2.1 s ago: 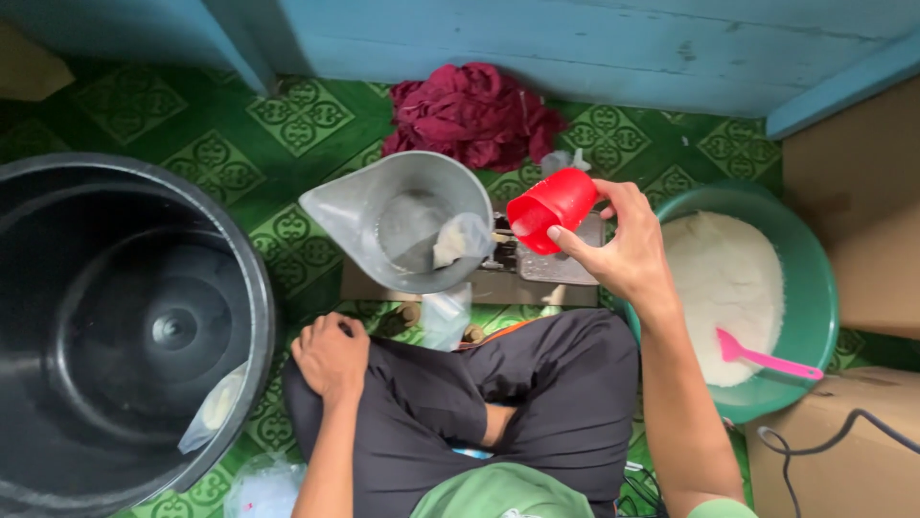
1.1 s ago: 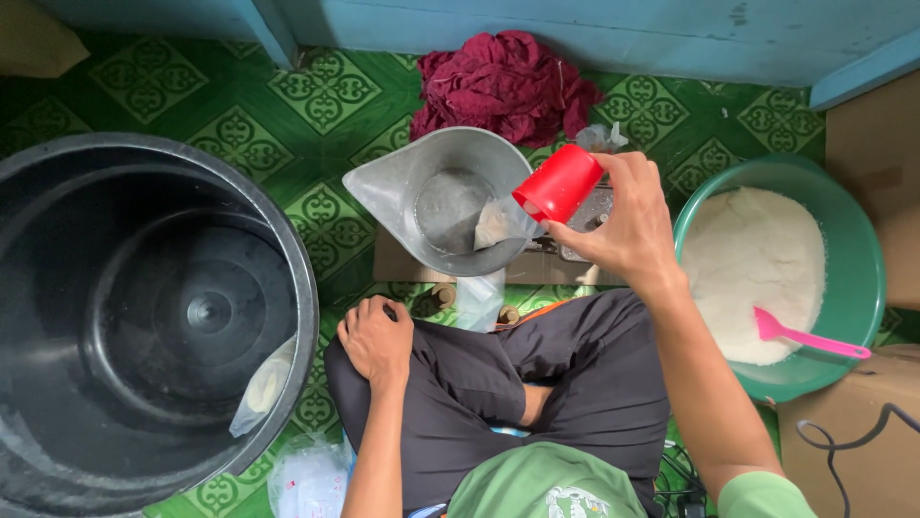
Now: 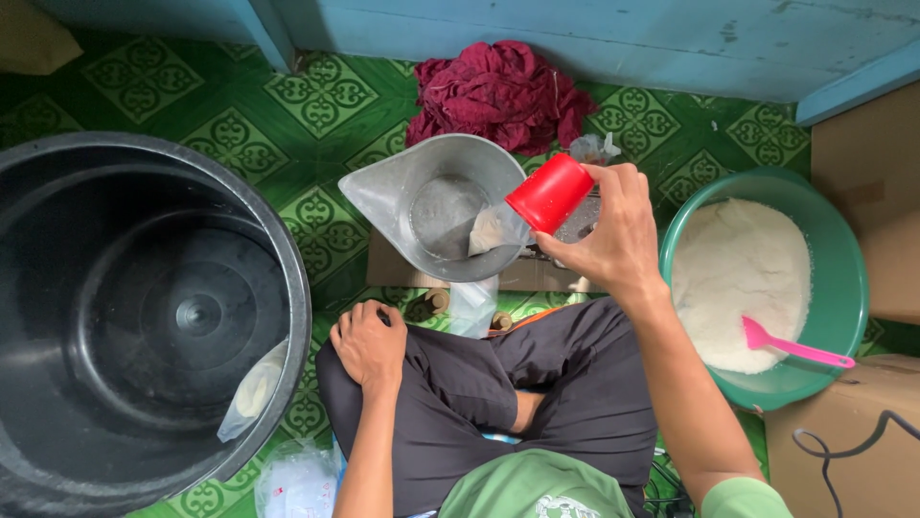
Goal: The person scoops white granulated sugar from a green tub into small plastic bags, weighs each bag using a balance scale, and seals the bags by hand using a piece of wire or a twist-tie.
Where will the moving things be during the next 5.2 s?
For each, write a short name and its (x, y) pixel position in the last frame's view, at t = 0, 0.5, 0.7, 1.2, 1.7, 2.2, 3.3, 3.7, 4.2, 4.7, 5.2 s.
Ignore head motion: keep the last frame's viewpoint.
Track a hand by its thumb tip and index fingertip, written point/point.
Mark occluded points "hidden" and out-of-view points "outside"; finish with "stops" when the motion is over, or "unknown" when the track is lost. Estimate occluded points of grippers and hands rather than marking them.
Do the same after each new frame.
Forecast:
red plastic cup: (549, 193) (547, 193) (548, 193) (554, 191) (547, 193) (545, 193) (661, 203) (769, 258) (741, 296) (713, 280) (692, 276)
left hand: (378, 308)/(380, 314) (378, 308)/(380, 314) (378, 308)/(381, 314) (378, 308)/(380, 314) (378, 307)/(380, 313) (378, 308)/(380, 314) (380, 313)/(383, 317) (381, 313)/(377, 313) (368, 309)/(363, 318) (358, 309)/(352, 317) (360, 312)/(355, 317)
right hand: (539, 237)/(583, 173) (539, 238)/(580, 173) (538, 236)/(581, 172) (543, 233)/(589, 171) (539, 236)/(583, 171) (539, 238)/(581, 172) (662, 227)/(700, 195) (769, 274)/(798, 263) (716, 313)/(775, 299) (692, 290)/(733, 283) (677, 288)/(706, 281)

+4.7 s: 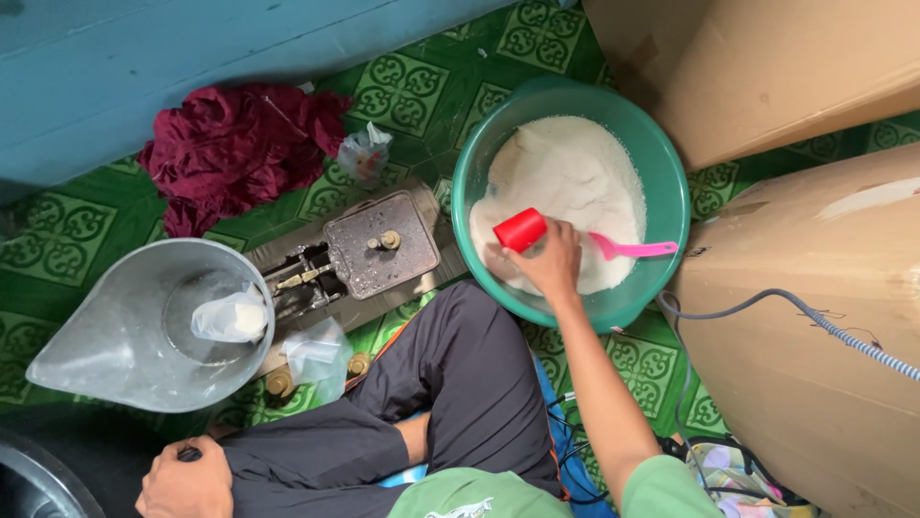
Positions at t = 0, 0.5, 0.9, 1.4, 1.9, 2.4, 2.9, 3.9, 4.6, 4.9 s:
red plastic cup: (520, 230) (504, 234) (531, 229) (538, 222) (478, 209) (330, 250) (204, 296) (186, 310) stops
right hand: (504, 251)/(542, 222) (492, 256)/(522, 230) (526, 242)/(559, 221) (537, 236)/(567, 210) (482, 229)/(516, 186) (333, 274)/(368, 212) (218, 335)/(234, 258) (205, 354)/(203, 275) (214, 357)/(198, 281) (210, 357)/(193, 283)

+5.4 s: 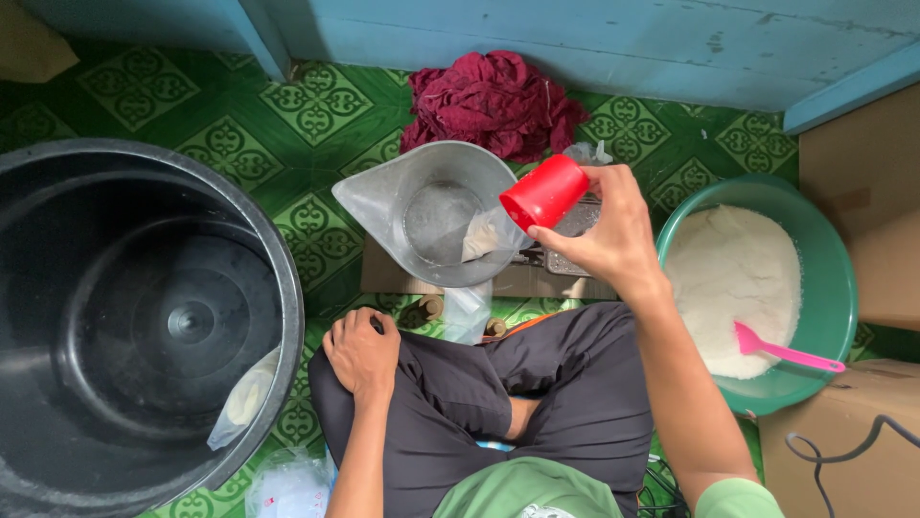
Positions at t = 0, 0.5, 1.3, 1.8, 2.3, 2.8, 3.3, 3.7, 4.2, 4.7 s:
red plastic cup: (545, 194) (535, 199) (541, 198) (641, 214) (779, 293) (726, 307) (739, 309) (742, 312) (733, 312) (734, 309)
left hand: (373, 314)/(374, 321) (373, 314)/(375, 320) (373, 313)/(374, 322) (375, 317)/(377, 323) (376, 320)/(371, 320) (358, 323)/(357, 327) (358, 327)/(360, 330) (568, 359)/(576, 366) (733, 358)/(744, 332) (713, 314)/(706, 316)
right hand: (536, 233)/(580, 178) (528, 244)/(568, 179) (533, 237)/(577, 179) (642, 243)/(676, 200) (761, 303)/(810, 301) (705, 329)/(760, 311) (711, 328)/(776, 321) (712, 331)/(779, 327) (705, 339)/(765, 320) (702, 334)/(765, 319)

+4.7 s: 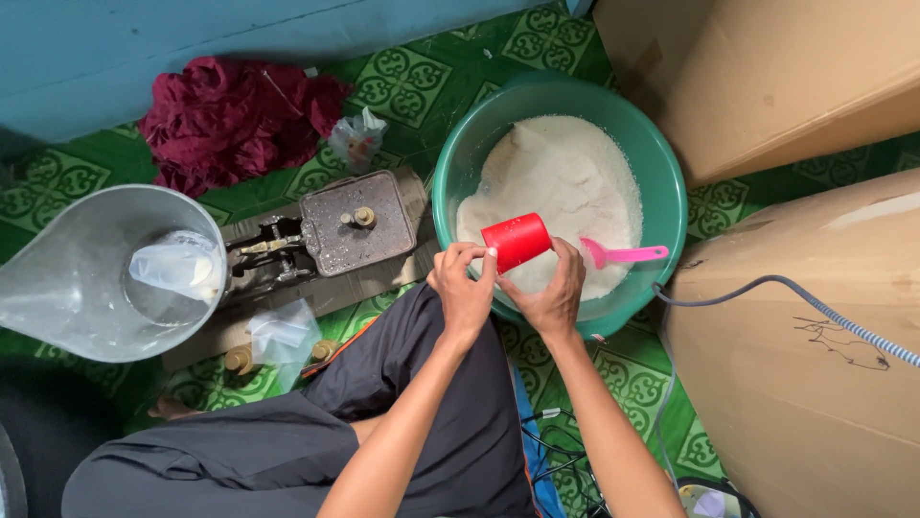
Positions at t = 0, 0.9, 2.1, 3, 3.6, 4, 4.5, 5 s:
red plastic cup: (516, 240) (505, 241) (497, 240) (504, 237) (508, 242) (504, 245) (505, 241) (512, 245)
left hand: (495, 255)/(490, 260) (494, 259)/(491, 262) (483, 251)/(487, 250) (477, 248)/(481, 264) (479, 251)/(477, 266) (489, 253)/(491, 261) (496, 258)/(498, 262) (492, 250)/(494, 253)
right hand: (496, 280)/(552, 237) (525, 251)/(546, 222) (538, 256)/(552, 222) (542, 266)/(566, 231) (517, 304)/(532, 234) (556, 245)/(562, 246) (533, 268)/(550, 229) (504, 301)/(525, 245)

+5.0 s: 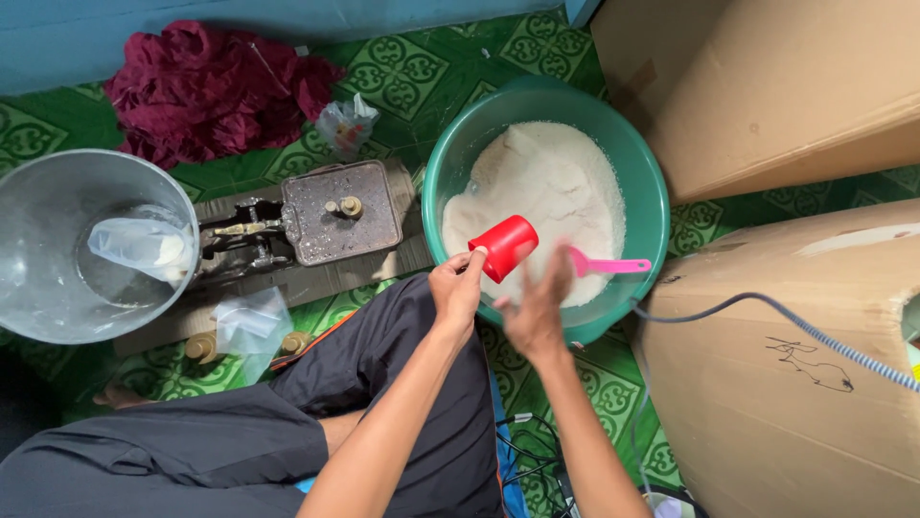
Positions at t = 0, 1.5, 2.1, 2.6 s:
left hand: (483, 251)/(485, 254) (494, 277)/(493, 277) stops
right hand: (493, 304)/(518, 249) (545, 244)/(544, 226) (560, 265)/(563, 249) (553, 262)/(550, 289)

